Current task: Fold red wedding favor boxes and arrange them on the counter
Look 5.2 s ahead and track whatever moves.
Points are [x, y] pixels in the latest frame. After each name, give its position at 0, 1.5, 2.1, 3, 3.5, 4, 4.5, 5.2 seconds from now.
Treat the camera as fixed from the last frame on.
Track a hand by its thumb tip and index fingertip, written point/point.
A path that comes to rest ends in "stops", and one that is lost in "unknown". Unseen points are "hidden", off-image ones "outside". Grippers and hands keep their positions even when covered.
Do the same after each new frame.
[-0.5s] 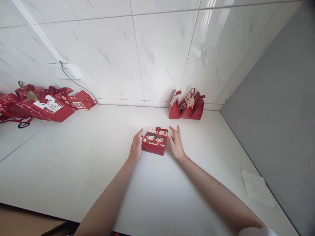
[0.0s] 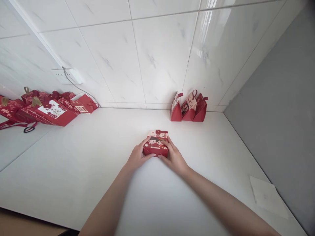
red favor box with cartoon couple: [157, 144] [160, 144] [163, 141] [163, 142] [153, 144] [159, 141] [152, 144] [145, 144]
left hand: [154, 153]/[151, 136] [153, 155]/[151, 140] [154, 153]/[154, 140] [154, 150]/[156, 140] [146, 145]/[149, 139] [151, 148]/[150, 140] [159, 155]/[139, 134] [130, 144]/[145, 136]
right hand: [160, 155]/[161, 141] [165, 154]/[172, 137] [166, 154]/[175, 141] [167, 152]/[172, 137] [165, 156]/[161, 148] [165, 152]/[172, 134] [166, 158]/[161, 151] [170, 147]/[171, 141]

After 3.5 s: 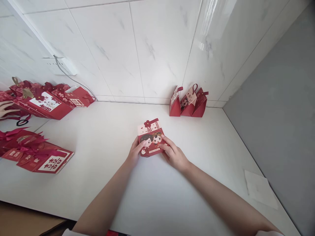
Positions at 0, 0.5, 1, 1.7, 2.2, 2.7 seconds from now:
red favor box with cartoon couple: [151, 139] [157, 136] [150, 139] [142, 139] [147, 143] [151, 148]
left hand: [144, 140]/[147, 134] [149, 143]/[148, 135] [157, 150]/[137, 129] [127, 138]/[143, 131] unknown
right hand: [163, 151]/[159, 143] [163, 147]/[170, 130] [163, 153]/[159, 146] [168, 142]/[169, 136] stops

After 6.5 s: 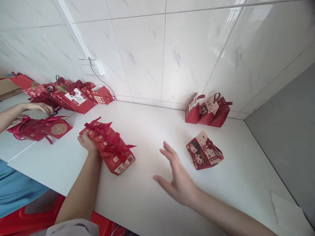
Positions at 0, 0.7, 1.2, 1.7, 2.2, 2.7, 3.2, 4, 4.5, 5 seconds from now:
red favor box with cartoon couple: [204, 151] [204, 151] [204, 151] [204, 151] [204, 151] [204, 151] [197, 157] [183, 167] [186, 159] [186, 159]
short row of red ribbon boxes: [109, 147] [140, 116] [143, 109] [146, 103] stops
row of red ribbon boxes with red cord handles: hidden hidden hidden hidden hidden [97, 143] [97, 143] [97, 143] [119, 127] [126, 123]
left hand: [90, 132]/[91, 134] [122, 115]/[115, 117] [133, 113]/[121, 108] [134, 107]/[131, 104] [143, 109]/[137, 106] [147, 114]/[138, 108] [165, 133]/[163, 128] unknown
right hand: [158, 176]/[163, 148] [159, 126]/[168, 120] [150, 119]/[164, 112] [158, 115]/[164, 109] [155, 116]/[162, 108] [156, 120]/[163, 111] [186, 146]/[183, 132] [212, 167]/[206, 175] [106, 193]/[118, 150] [126, 143]/[142, 124]

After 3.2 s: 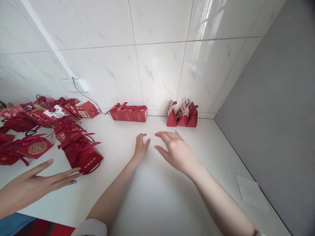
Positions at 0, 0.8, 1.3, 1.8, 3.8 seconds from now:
red favor box with cartoon couple: [175, 157] [164, 168] [166, 159] [166, 159] [160, 149]
row of red ribbon boxes with red cord handles: [80, 149] [80, 149] [104, 139] [112, 135] [127, 121]
right hand: [158, 146]/[155, 135] [184, 162]/[180, 169] [88, 204]/[101, 160] [111, 154]/[126, 133] [156, 152]/[155, 134]

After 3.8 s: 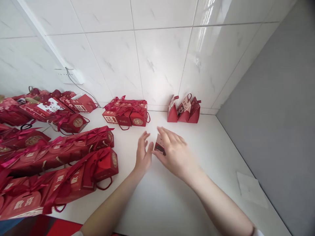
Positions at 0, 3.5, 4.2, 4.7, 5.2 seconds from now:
red favor box with cartoon couple: [160, 145] [189, 201] stops
bunch of red boxes with large bows: [66, 182] [118, 183] [129, 151] [132, 154] [129, 152]
left hand: [151, 143]/[150, 134] [80, 215]/[74, 201] unknown
right hand: [156, 149]/[156, 130] [155, 165]/[148, 143] [151, 153]/[151, 134] [154, 141]/[156, 127] [150, 133]/[148, 128]

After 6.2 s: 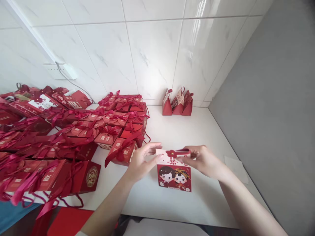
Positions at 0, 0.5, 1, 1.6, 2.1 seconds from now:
red favor box with cartoon couple: [174, 170] [172, 148] [166, 151] [169, 125] [167, 126]
left hand: [162, 157]/[161, 144] [167, 129]/[165, 129] [164, 133]/[165, 136] [172, 132]/[163, 115] [161, 127]/[161, 126]
right hand: [179, 158]/[177, 159] [182, 126]/[178, 128] [171, 127]/[174, 132] [177, 111]/[175, 110] [172, 124]/[174, 110]

